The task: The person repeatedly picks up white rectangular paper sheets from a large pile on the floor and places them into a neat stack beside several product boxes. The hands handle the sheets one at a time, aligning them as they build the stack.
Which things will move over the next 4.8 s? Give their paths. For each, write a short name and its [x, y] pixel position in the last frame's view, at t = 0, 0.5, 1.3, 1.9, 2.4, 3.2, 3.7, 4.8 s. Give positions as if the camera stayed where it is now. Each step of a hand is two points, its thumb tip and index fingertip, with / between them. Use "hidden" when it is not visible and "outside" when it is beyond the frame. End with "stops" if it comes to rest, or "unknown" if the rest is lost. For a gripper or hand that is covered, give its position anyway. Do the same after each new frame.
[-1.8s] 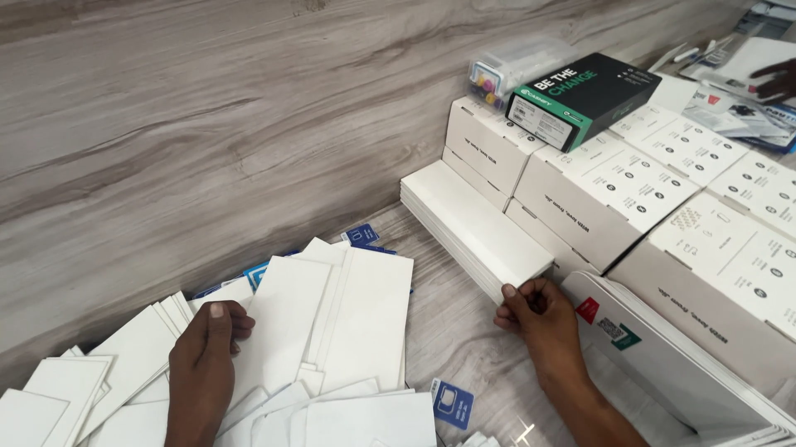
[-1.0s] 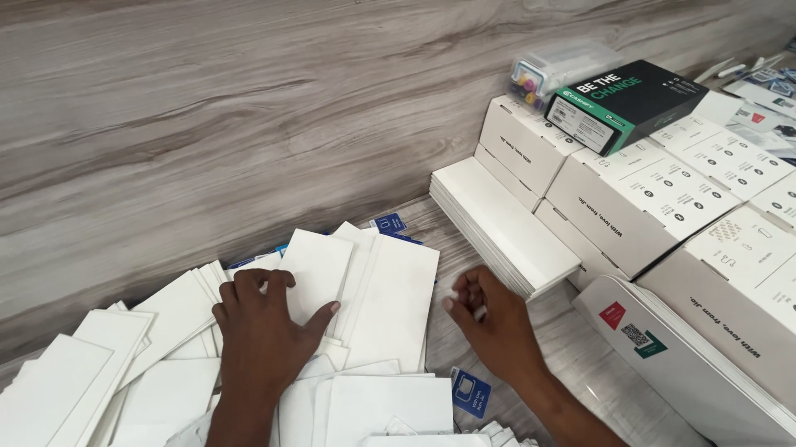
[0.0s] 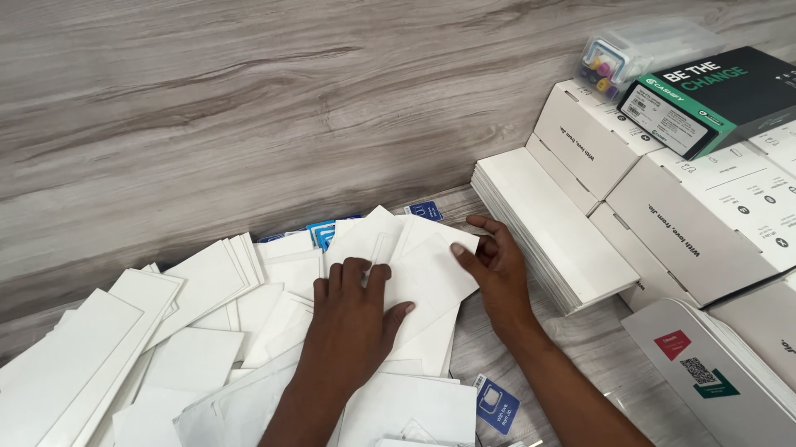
bunch of white rectangular sheets: [410, 281] [426, 263] [416, 280] [416, 248] [345, 212] [569, 255] [569, 225] [566, 220]
left hand: [410, 307]/[382, 268] [400, 293]/[371, 239] [394, 279]/[386, 259] [383, 270]/[377, 267] [357, 257]/[363, 241] [351, 258]/[381, 271] [347, 258]/[384, 278] [349, 260]/[388, 283]
right hand: [456, 248]/[468, 221] [473, 233]/[504, 180] [413, 291]/[420, 257] [411, 280]/[419, 244] [424, 288]/[422, 279] [617, 319]/[594, 323] [607, 308]/[615, 313] [567, 300]/[603, 313]

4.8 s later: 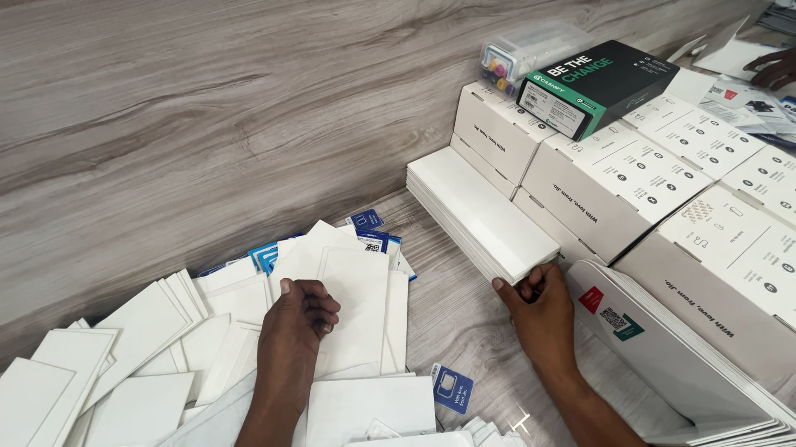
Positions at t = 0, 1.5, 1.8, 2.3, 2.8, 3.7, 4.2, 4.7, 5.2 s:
thin bunch of white rectangular sheets: [352, 310] [352, 310] [352, 310] [352, 310] [346, 303] [297, 263] [328, 272] stops
white rectangular sheet: [29, 406] [29, 406] [29, 406] [29, 406] [29, 406] [29, 406] [29, 406] [29, 406] outside
left hand: [283, 279]/[326, 295] [283, 278]/[324, 295] [282, 273]/[318, 287] [324, 295]/[302, 293] [373, 336]/[321, 285] [250, 275]/[203, 239] [264, 298]/[233, 306] [105, 335]/[23, 326] [70, 402]/outside
right hand: [497, 283]/[527, 288] [487, 293]/[524, 297] [487, 299]/[526, 294] [414, 313]/[425, 305] [377, 299]/[389, 257] [397, 274]/[398, 261] stops

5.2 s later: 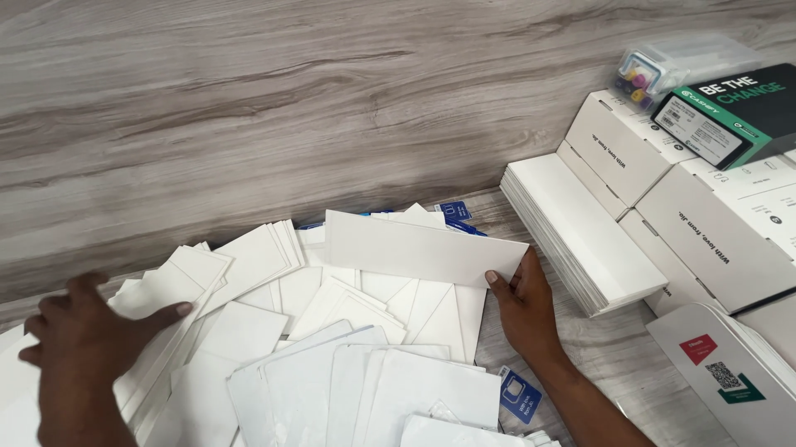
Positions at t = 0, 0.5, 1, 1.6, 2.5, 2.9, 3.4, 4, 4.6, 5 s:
thin bunch of white rectangular sheets: [423, 250] [421, 249] [395, 239] [411, 264] [515, 210] [592, 230] [588, 221] stops
white rectangular sheet: [118, 341] [170, 299] [393, 258] [415, 266] [518, 210] [594, 230] [590, 221] stops
left hand: [184, 313]/[95, 293] [168, 274]/[155, 253] [430, 282]/[447, 249] [328, 222]/[326, 225] [363, 239]/[336, 216] [370, 241]/[354, 232] [376, 244]/[363, 244] [379, 247]/[366, 248] [380, 245]/[366, 247] [311, 231]/[304, 227]
right hand: [488, 271]/[496, 252] [489, 272]/[499, 246] [480, 290]/[489, 248] [475, 279]/[487, 267] [583, 283]/[579, 286] [631, 297]/[627, 303] [624, 292]/[619, 310] [520, 254]/[520, 242] [495, 227]/[495, 216] [453, 270]/[454, 250]

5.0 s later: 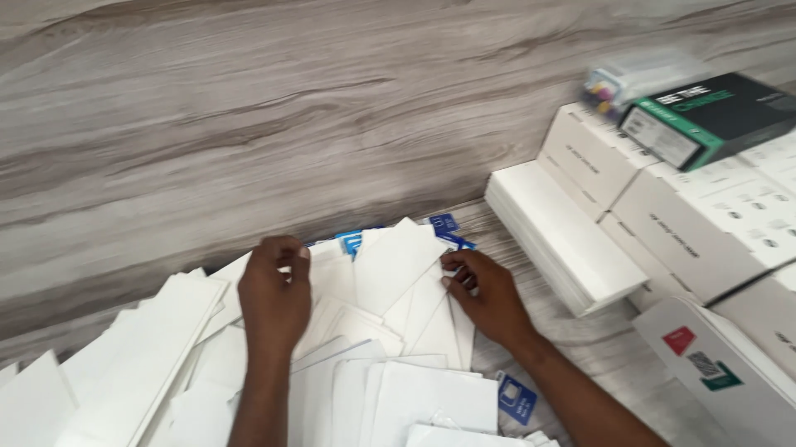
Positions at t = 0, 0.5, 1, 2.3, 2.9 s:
thin bunch of white rectangular sheets: [149, 354] [140, 352] [145, 351] [291, 258] [384, 264]
left hand: [306, 251]/[299, 247] [185, 354]/[99, 328] [192, 362]/[124, 317] [292, 277]/[296, 245] [336, 260]/[282, 229]
right hand: [443, 282]/[444, 263] [439, 280]/[438, 267] [436, 283]/[434, 270] [454, 273]/[475, 225] [454, 273]/[467, 250]

